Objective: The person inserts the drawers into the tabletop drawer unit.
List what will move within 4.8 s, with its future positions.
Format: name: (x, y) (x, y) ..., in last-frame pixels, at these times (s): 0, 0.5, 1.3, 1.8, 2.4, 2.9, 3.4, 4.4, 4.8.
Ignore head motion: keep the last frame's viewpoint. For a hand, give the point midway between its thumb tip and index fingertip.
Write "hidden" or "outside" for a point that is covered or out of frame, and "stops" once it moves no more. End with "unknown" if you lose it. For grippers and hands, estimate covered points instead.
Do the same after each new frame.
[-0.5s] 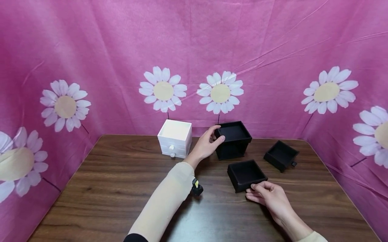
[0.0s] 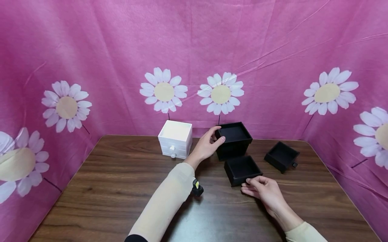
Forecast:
black drawer with knob: (243, 170) (239, 167) (238, 164) (238, 163) (237, 162) (237, 160) (235, 158) (235, 156) (234, 155)
right hand: (252, 184) (248, 180) (246, 177) (246, 176) (244, 174) (244, 174) (243, 171) (241, 165) (240, 162)

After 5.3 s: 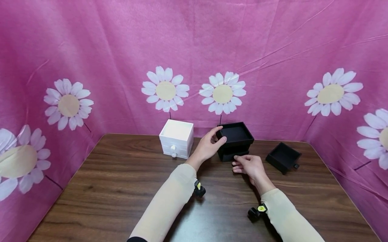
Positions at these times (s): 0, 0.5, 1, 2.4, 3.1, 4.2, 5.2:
right hand: (240, 159) (238, 158) (244, 162) (262, 167) (276, 171) (304, 170) (304, 167)

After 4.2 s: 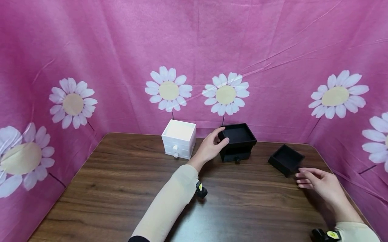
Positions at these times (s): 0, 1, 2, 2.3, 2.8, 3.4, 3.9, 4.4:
black drawer with knob: (286, 160) (286, 160) (286, 161) (287, 162) (287, 162) (287, 163) (283, 164) (278, 165)
right hand: (307, 173) (307, 170) (303, 172) (302, 173) (300, 174) (301, 175) (297, 177) (291, 177)

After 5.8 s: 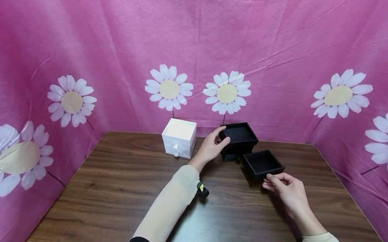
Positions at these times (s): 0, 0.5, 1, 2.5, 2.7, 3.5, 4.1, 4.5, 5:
black drawer with knob: (263, 165) (254, 164) (250, 163) (245, 158) (245, 158) (244, 155) (243, 153) (241, 151) (240, 150)
right hand: (272, 178) (263, 176) (259, 175) (253, 170) (253, 170) (251, 166) (249, 161) (248, 159) (247, 156)

